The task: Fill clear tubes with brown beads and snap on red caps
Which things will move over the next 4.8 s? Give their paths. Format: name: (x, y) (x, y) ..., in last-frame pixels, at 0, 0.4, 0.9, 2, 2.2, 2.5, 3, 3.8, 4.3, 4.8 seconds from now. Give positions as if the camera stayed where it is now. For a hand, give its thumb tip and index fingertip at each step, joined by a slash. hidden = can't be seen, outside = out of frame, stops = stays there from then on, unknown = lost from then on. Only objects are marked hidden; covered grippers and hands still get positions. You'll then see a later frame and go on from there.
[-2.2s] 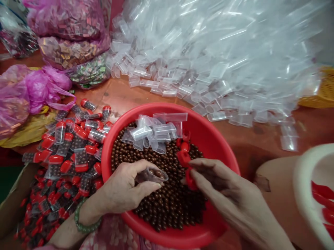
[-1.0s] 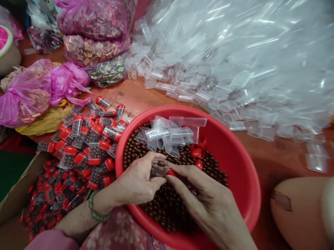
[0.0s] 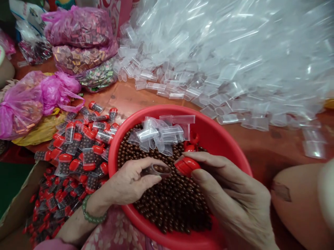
clear tube of brown beads: (158, 170) (156, 173) (156, 172) (156, 179) (156, 179) (155, 172) (156, 174) (150, 172) (149, 171) (151, 168)
red cap: (187, 167) (184, 163) (185, 164) (182, 160) (183, 161) (185, 165) (174, 166) (156, 155) (155, 154) (162, 154)
left hand: (162, 179)/(173, 172) (163, 182)/(167, 177) (163, 181)/(171, 177) (165, 183)/(173, 183) (165, 182)/(175, 182) (165, 182)/(173, 176) (162, 177)/(171, 171) (153, 167)/(160, 183) (152, 164)/(161, 179) (152, 161)/(160, 173)
right hand: (189, 167)/(182, 155) (186, 166)/(181, 153) (182, 168)/(181, 155) (182, 165)/(182, 152) (185, 166)/(184, 153) (187, 171)/(186, 157) (178, 171)/(173, 156) (158, 156)/(155, 151) (155, 153)/(157, 154) (162, 153)/(162, 152)

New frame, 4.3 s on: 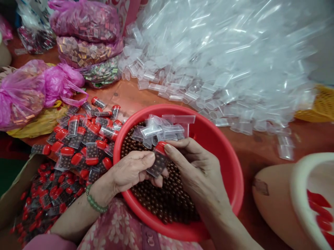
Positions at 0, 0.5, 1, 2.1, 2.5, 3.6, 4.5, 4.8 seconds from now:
clear tube of brown beads: (157, 163) (159, 161) (158, 159) (154, 158) (157, 158) (152, 154) (163, 165) (151, 172)
red cap: (163, 148) (170, 148) (185, 152) (177, 144) (161, 142) (155, 140) (165, 151) (152, 158)
left hand: (162, 156)/(167, 171) (162, 153)/(167, 166) (162, 152)/(168, 161) (152, 145)/(170, 157) (160, 156)/(166, 165) (155, 145)/(161, 160) (161, 141)/(172, 153) (145, 150)/(155, 154)
right hand: (164, 146)/(165, 148) (170, 146)/(169, 146) (185, 154)/(182, 151) (183, 148)/(179, 145) (166, 141)/(165, 141) (140, 160)/(153, 137) (154, 167)/(162, 144) (153, 174)/(161, 146)

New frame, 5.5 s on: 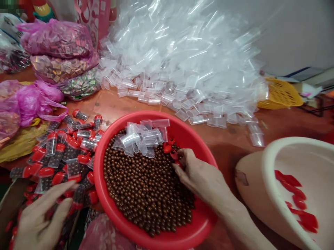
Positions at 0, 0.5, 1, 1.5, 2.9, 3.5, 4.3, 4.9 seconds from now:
clear tube of brown beads: hidden hidden hidden (155, 160) (149, 184) (148, 183) (148, 182) (153, 188)
red cap: hidden hidden hidden hidden (181, 165) (167, 181) (151, 169) (183, 170)
left hand: (79, 197)/(83, 183) (128, 161)/(136, 155) (128, 162)/(132, 164) (135, 162)/(133, 167) (153, 190)/(153, 189) (154, 193)/(158, 184) (155, 193)/(156, 186) (160, 197)/(164, 190)
right hand: (178, 162)/(178, 157) (153, 158)/(138, 155) (157, 171)/(150, 167) (146, 166)/(156, 166) (179, 167)/(182, 169) (181, 192)/(170, 192) (156, 165)/(147, 163) (181, 176)/(179, 157)

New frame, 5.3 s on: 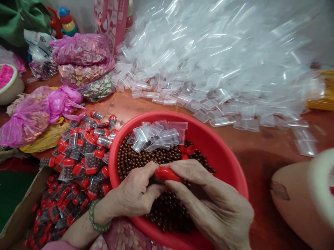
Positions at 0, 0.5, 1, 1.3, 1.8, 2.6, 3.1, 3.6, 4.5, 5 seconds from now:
clear tube of brown beads: (157, 179) (160, 178) (162, 178) (159, 179) (153, 179) (157, 200) hidden hidden hidden hidden
red cap: (168, 174) (167, 172) (165, 172) (163, 172) (158, 170) (160, 186) hidden hidden hidden hidden
clear tube of brown beads: hidden hidden hidden hidden hidden hidden hidden (170, 137) (161, 178) (157, 175)
left hand: (167, 186)/(168, 185) (165, 187)/(159, 184) (161, 185)/(160, 184) (162, 185)/(159, 188) (164, 186)/(160, 182) (154, 168)/(163, 190) unknown
right hand: (167, 181)/(169, 171) (169, 181)/(165, 175) (167, 177)/(163, 174) (164, 180)/(162, 171) (147, 192)/(153, 163) (151, 197)/(153, 176) (168, 170)/(162, 158) (168, 138)/(164, 136) (164, 185)/(157, 174) (173, 178)/(162, 181)

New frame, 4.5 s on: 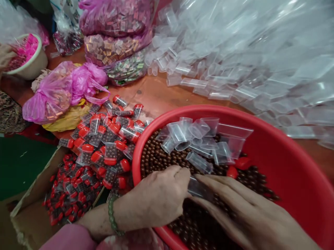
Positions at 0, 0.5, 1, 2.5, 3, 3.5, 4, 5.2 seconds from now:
clear tube of brown beads: (199, 188) (192, 183) (187, 177) (192, 202) (188, 187) (193, 191) (196, 199) (194, 197)
red cap: (232, 172) (232, 172) (232, 172) (239, 161) (235, 193) (230, 183) (214, 182) (209, 188)
left hand: (189, 191)/(190, 185) (167, 177)/(180, 171) (169, 175)/(183, 158) (212, 217)/(215, 214) (210, 203)/(217, 198) (215, 208)/(218, 201) (223, 225)/(223, 216) (232, 230)/(211, 218)
right hand: (202, 198)/(192, 182) (208, 189)/(191, 187) (184, 183)/(179, 176) (229, 157)/(248, 156) (227, 207)/(226, 193) (246, 200)/(236, 188) (216, 185)/(214, 175) unknown

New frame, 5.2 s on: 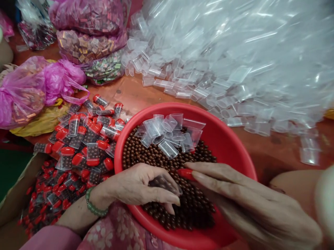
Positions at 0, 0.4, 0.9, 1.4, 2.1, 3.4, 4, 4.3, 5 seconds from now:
clear tube of brown beads: (166, 185) (162, 183) (161, 177) (161, 179) (162, 188) hidden hidden hidden hidden
red cap: (176, 174) (174, 177) (165, 171) (166, 173) (167, 177) hidden hidden hidden hidden
clear tube of brown beads: hidden hidden hidden hidden hidden (189, 156) (165, 180) (167, 183) (166, 172)
red cap: hidden hidden hidden hidden hidden hidden (203, 148) (203, 148) (192, 137)
left hand: (193, 205)/(179, 200) (178, 200)/(186, 194) (169, 186)/(169, 185) (172, 189)/(178, 186) (188, 200)/(173, 205) (105, 204)/(110, 193) (146, 190)/(156, 182) (163, 189)/(166, 178) (176, 180)/(176, 177)

